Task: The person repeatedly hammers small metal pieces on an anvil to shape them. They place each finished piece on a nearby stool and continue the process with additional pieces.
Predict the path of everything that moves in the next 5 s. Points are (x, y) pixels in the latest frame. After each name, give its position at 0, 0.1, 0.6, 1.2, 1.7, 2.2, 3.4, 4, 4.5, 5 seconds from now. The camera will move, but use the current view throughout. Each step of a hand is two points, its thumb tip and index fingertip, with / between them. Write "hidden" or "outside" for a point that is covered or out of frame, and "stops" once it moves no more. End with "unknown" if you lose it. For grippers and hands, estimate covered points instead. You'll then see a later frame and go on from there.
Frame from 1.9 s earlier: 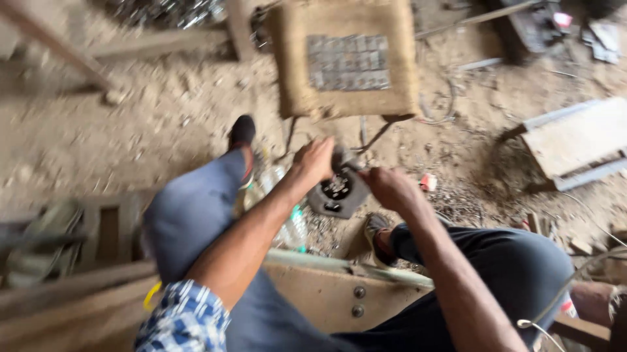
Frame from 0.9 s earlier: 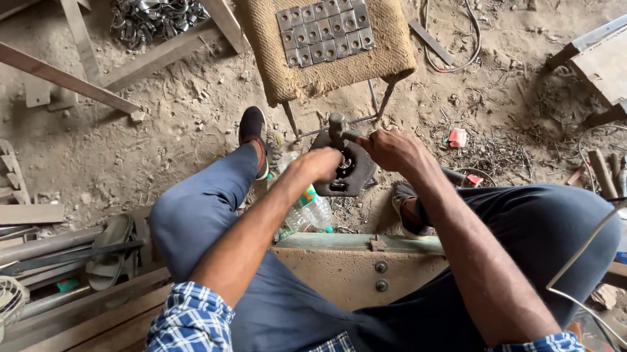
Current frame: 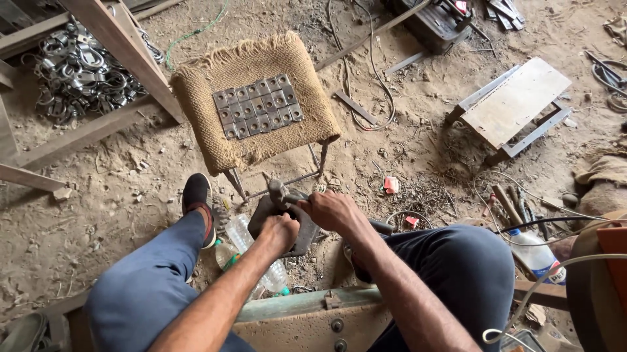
hammer with metal pipe handle: (295, 200) (294, 201) (294, 200) (294, 199) (295, 200) (294, 199) (309, 196) stops
left hand: (286, 236)/(289, 237) (285, 236)/(289, 236) (283, 234)/(286, 234) (265, 222)/(268, 217) (253, 188)/(259, 191) (260, 201)/(265, 194) (259, 202)/(272, 187) (275, 210)/(275, 191) (269, 208)/(273, 190) (271, 205)/(274, 193)
right hand: (301, 203)/(320, 215) (301, 202)/(320, 215) (300, 203)/(320, 214) (300, 201)/(320, 210) (301, 203)/(321, 215) (300, 203)/(321, 214) (317, 199)/(336, 203) (317, 202)/(338, 207) (315, 202)/(334, 210) (315, 207)/(335, 212)

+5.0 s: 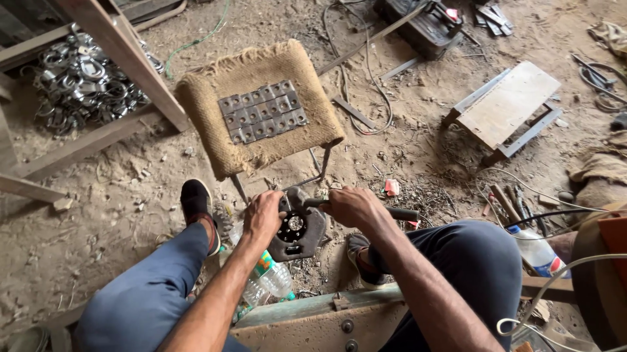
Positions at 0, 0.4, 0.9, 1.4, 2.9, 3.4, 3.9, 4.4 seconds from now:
hammer with metal pipe handle: (315, 202) (316, 204) (317, 202) (298, 207) (313, 196) (322, 209) stops
left hand: (276, 208)/(280, 197) (275, 200)/(279, 188) (270, 201)/(260, 184) (250, 190)/(241, 178) (273, 192)/(272, 187) (285, 194)/(289, 192) (294, 203)/(291, 179) (287, 216)/(283, 180)
right hand: (321, 209)/(341, 213) (323, 210)/(342, 212) (324, 206)/(349, 216) (303, 215)/(314, 212) (320, 208)/(333, 215) (326, 218)/(343, 224) stops

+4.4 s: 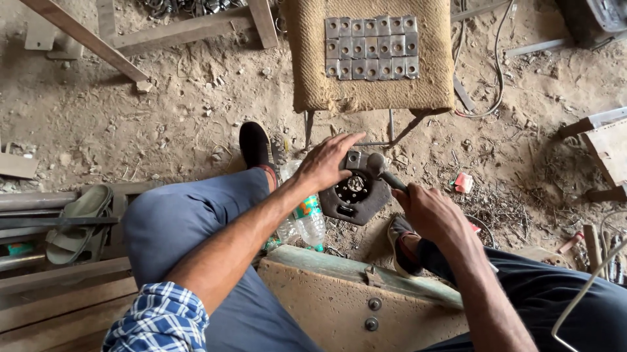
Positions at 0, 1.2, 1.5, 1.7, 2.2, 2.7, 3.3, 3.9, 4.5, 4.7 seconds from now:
hammer with metal pipe handle: (393, 181) (375, 165) (394, 177) (399, 204) (392, 213) (394, 211) stops
small metal plate with hole: (353, 159) (355, 161) (355, 161) (369, 122) (377, 41) (353, 9) (331, 82) stops
left hand: (351, 173)/(362, 134) (359, 170)/(360, 130) (358, 142)/(356, 150) (373, 133)/(380, 110) (385, 52)/(382, 34) (364, 21)/(359, 8) (333, 76)/(333, 68) (327, 96)/(328, 77) stops
right hand: (396, 193)/(410, 208) (374, 175)/(389, 180) (404, 186)/(426, 197) (411, 214)/(403, 210) (401, 215)/(410, 220) (410, 210)/(414, 211) (409, 211)/(423, 215) (413, 213)/(422, 218) (410, 216)/(419, 213) (405, 215)/(417, 211)

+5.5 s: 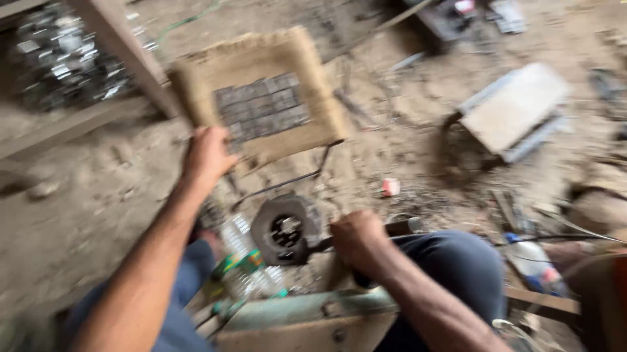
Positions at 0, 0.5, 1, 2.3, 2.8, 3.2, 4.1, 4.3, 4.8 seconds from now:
hammer with metal pipe handle: (324, 244) (331, 241) (331, 240) (322, 244) (332, 241) (332, 241) (320, 189) (310, 196) (299, 205)
left hand: (238, 159)/(226, 145) (229, 144)/(225, 128) (277, 193)/(278, 199) (299, 241)/(300, 240) (274, 193)/(282, 180) (277, 181)/(283, 174) (263, 157)/(265, 160) (252, 144)/(254, 151) (259, 167)/(263, 173)
right hand: (343, 243)/(351, 243) (338, 242)/(350, 237) (336, 244)/(349, 237) (343, 240)/(351, 240) (338, 245)/(349, 238) (337, 245)/(351, 238) (325, 201)/(331, 200) (312, 208)/(319, 206) (306, 213)/(318, 215)

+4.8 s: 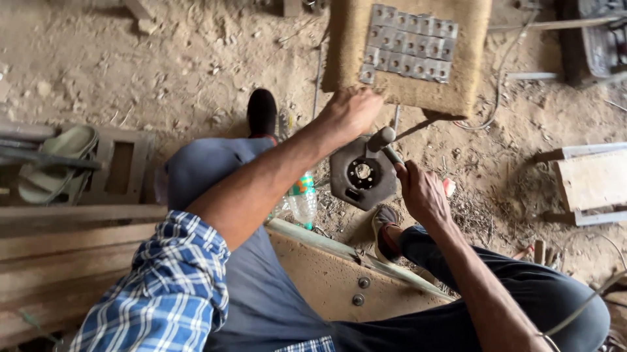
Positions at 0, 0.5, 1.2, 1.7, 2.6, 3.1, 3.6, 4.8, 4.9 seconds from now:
hammer with metal pipe handle: (393, 156) (398, 181) (392, 177) (391, 177) (387, 181) (406, 154) (397, 168) (391, 171) (391, 171)
left hand: (368, 103)/(369, 110) (369, 138)/(378, 136) (368, 150)/(374, 133) (365, 158)/(369, 140) (356, 127)/(369, 106) (370, 100)/(370, 101) (375, 104)/(374, 114) (373, 84)/(370, 85) (374, 84)/(372, 86)
right hand: (398, 167)/(404, 175) (402, 188)/(409, 201) (398, 184)/(406, 202) (396, 185)/(404, 203) (394, 189)/(405, 203) (415, 168)/(419, 174) (401, 179)/(410, 186) (396, 181)/(407, 194) (396, 181)/(406, 194)

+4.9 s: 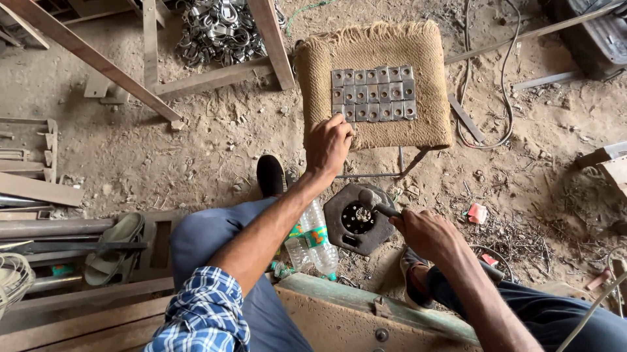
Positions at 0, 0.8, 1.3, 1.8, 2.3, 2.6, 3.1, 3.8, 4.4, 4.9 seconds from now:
left hand: (350, 134)/(348, 136) (354, 137)/(339, 137) (355, 135)/(343, 128) (357, 135)/(346, 125) (355, 135)/(348, 131) (350, 188)/(350, 178) (350, 225)/(352, 226) (347, 231)/(352, 228) (335, 194)/(342, 191) (345, 179)/(348, 168)

